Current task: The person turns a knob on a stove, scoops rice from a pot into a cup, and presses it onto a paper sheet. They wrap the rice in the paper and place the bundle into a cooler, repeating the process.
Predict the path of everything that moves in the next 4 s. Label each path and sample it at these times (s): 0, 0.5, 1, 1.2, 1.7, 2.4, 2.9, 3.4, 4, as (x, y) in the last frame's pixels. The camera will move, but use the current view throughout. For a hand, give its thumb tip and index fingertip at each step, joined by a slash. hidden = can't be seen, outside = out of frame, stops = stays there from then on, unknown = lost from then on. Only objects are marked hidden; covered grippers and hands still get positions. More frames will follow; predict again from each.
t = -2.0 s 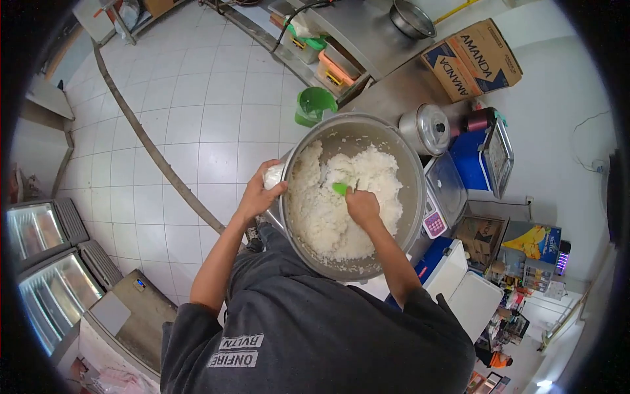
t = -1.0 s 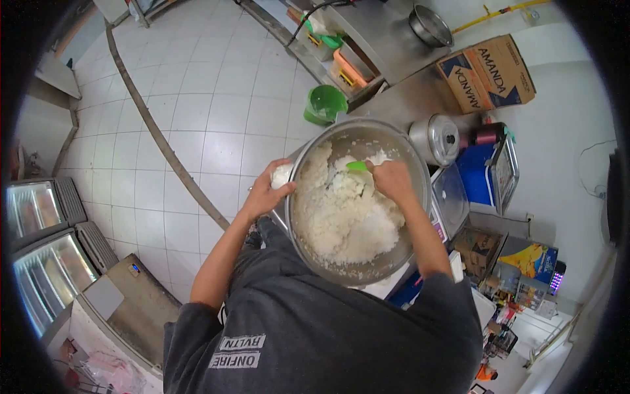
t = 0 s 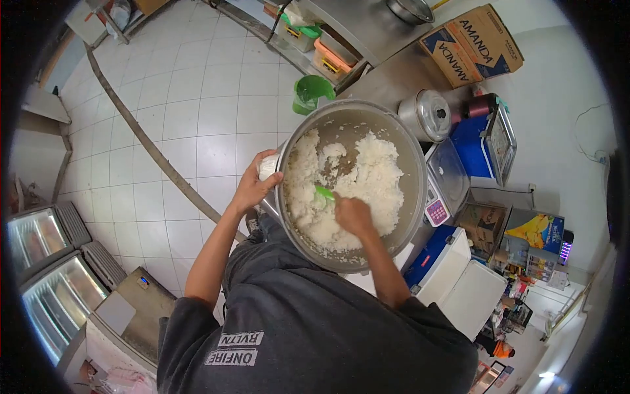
green rice paddle: (326, 193) (324, 196) (319, 211) (323, 219) (339, 225) (339, 194) (308, 226) (370, 201) (371, 183)
small rice mold cup: (269, 167) (269, 168) (269, 167) (269, 167) (260, 162) (336, 189) (322, 167) (317, 173) (329, 173)
left hand: (283, 171)/(276, 151) (282, 171)/(275, 150) (282, 172)/(274, 152) (283, 172)/(277, 152) (270, 164)/(267, 147) (337, 168)/(349, 177) (320, 148)/(335, 151) (315, 152)/(327, 155) (332, 156)/(345, 158)
right hand: (339, 203)/(336, 190) (342, 199)/(335, 190) (332, 214)/(331, 213) (332, 225)/(325, 217) (348, 232)/(341, 230) (351, 221)/(360, 201) (333, 229)/(327, 221) (382, 217)/(374, 205) (387, 202)/(389, 189)

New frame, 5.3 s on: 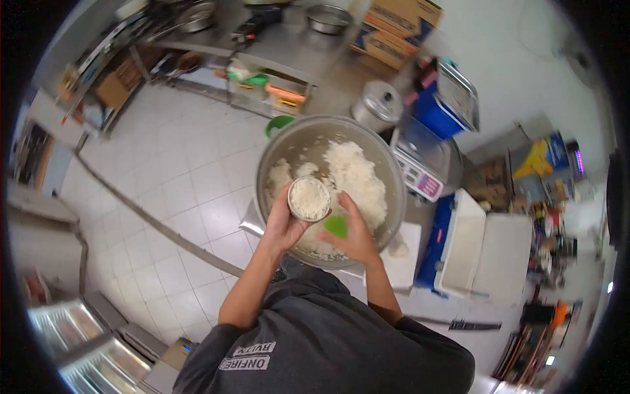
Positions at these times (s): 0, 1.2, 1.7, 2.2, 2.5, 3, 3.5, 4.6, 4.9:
small rice mold cup: (309, 199) (408, 202) stops
white wrapping paper sheet: (400, 258) (397, 252) (403, 254) (400, 251) (404, 247) (405, 246) (407, 250) (403, 249) (400, 249)
left hand: (293, 182)/(313, 178) (386, 270)/(386, 264) (393, 267)/(391, 264) (386, 241)/(386, 233) (404, 265)/(409, 253) (402, 264)/(407, 251) (402, 266)/(405, 257) (391, 247)/(394, 243) (392, 258)/(393, 244)
right hand: (322, 230)/(345, 192) (408, 274)/(410, 270) (413, 266)/(412, 264) (411, 245)/(412, 244) (410, 235)/(411, 231) (409, 233)/(409, 228) (409, 261)/(408, 255) (408, 250)/(408, 246) (396, 254)/(407, 242)

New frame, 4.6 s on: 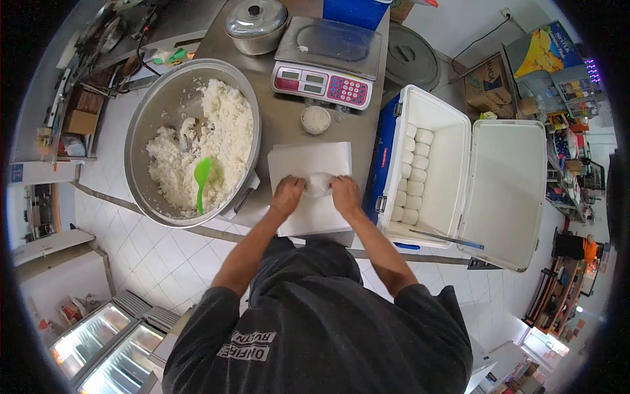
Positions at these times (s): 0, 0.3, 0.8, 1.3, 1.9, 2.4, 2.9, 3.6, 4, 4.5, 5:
molded rice ball: (318, 184) (313, 185) (329, 205) (425, 194) (393, 139) hidden hidden hidden hidden hidden hidden
white wrapping paper sheet: (318, 184) (313, 185) (330, 205) (422, 195) (392, 140) hidden hidden hidden hidden hidden hidden
left hand: (300, 185)/(303, 178) (306, 199)/(301, 180) (319, 195)/(330, 196) (415, 195)/(406, 186) (320, 230)/(312, 228) (293, 233)/(298, 236) (185, 257)/(188, 255) (142, 268)/(150, 270) (124, 224)/(127, 229) (72, 153)/(74, 159) (80, 145)/(80, 149)
right hand: (332, 184)/(331, 179) (311, 192)/(326, 173) (321, 212)/(341, 194) (423, 201)/(431, 184) (391, 131)/(391, 128) (422, 143)/(422, 139) (158, 295)/(161, 287) (85, 195)/(90, 190) (101, 156)/(106, 152) (94, 115)/(97, 115) (75, 71)/(78, 66)

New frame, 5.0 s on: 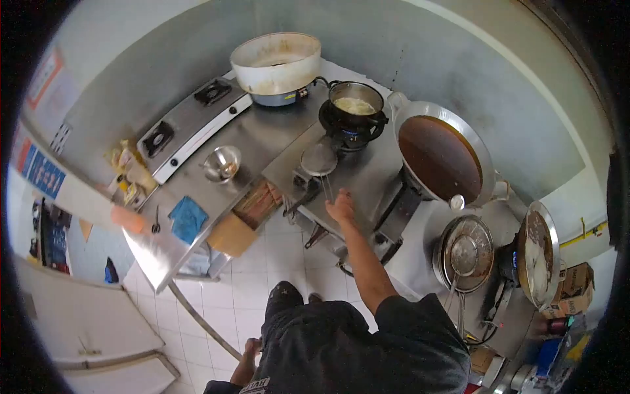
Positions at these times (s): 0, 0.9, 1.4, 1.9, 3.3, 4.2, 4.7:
small wire mesh strainer: (319, 161) (357, 84) (349, 96) (349, 87) (357, 110) (349, 88) (348, 81)
left hand: (267, 338)/(262, 340) (244, 224)/(245, 233) (269, 174)/(270, 182) (295, 187)/(293, 194) (300, 195)/(298, 204) (295, 185)/(290, 197) (295, 191)/(291, 202)
right hand: (329, 198)/(341, 191) (363, 98)/(366, 101) (358, 103)/(357, 106) (361, 97)/(361, 103) (379, 119)/(383, 122) (360, 101)/(362, 107) (360, 90)/(367, 97)

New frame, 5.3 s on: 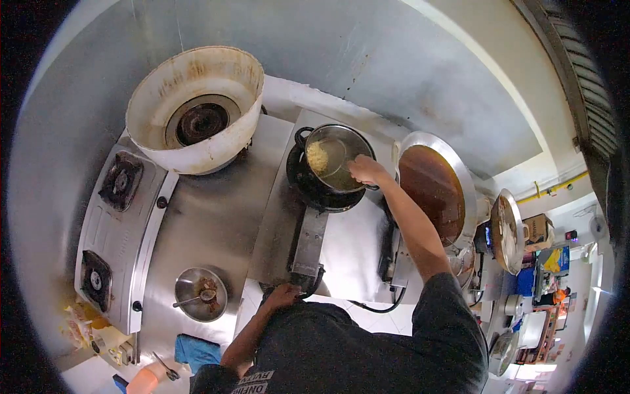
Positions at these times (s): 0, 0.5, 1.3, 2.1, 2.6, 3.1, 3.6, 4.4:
small wire mesh strainer: (332, 157) (352, 159) (315, 229) (317, 250) (317, 250) hidden hidden hidden
left hand: (300, 285)/(297, 291) (304, 281)/(297, 290) (250, 327)/(256, 332) (267, 352)/(267, 355) (317, 350)/(311, 352) (393, 381)/(382, 379) (442, 384)/(435, 379) (453, 376)/(451, 378)
right hand: (350, 173)/(357, 172) (369, 189)/(377, 182) (342, 250)/(348, 236) (367, 324)/(365, 321) outside outside outside (476, 389)/(473, 390)

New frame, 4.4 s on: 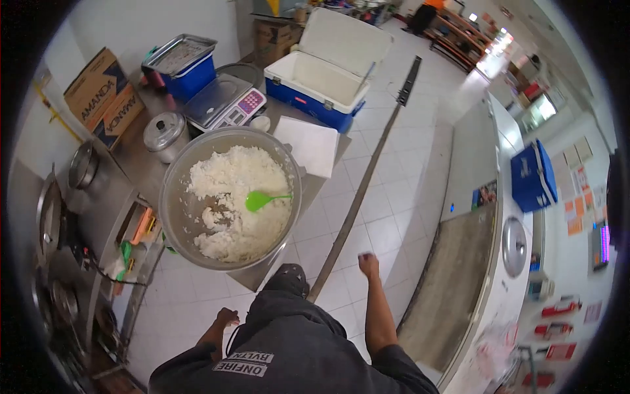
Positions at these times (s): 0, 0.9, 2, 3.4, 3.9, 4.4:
green rice paddle: (261, 200) (261, 200) (261, 200) (210, 245) (216, 243) (229, 218)
small rice mold cup: (260, 124) (259, 120) (317, 124) (235, 277) stops
molded rice ball: hidden (258, 119) (302, 117) hidden hidden hidden
left hand: (240, 312)/(236, 319) (323, 225)/(323, 228) (322, 127)/(305, 126) (235, 266)/(221, 273) stops
right hand: (358, 254)/(360, 256) (255, 131)/(263, 109) (341, 114)/(334, 101) (210, 232)/(206, 237) (221, 234)/(221, 236) (237, 206)/(225, 214)

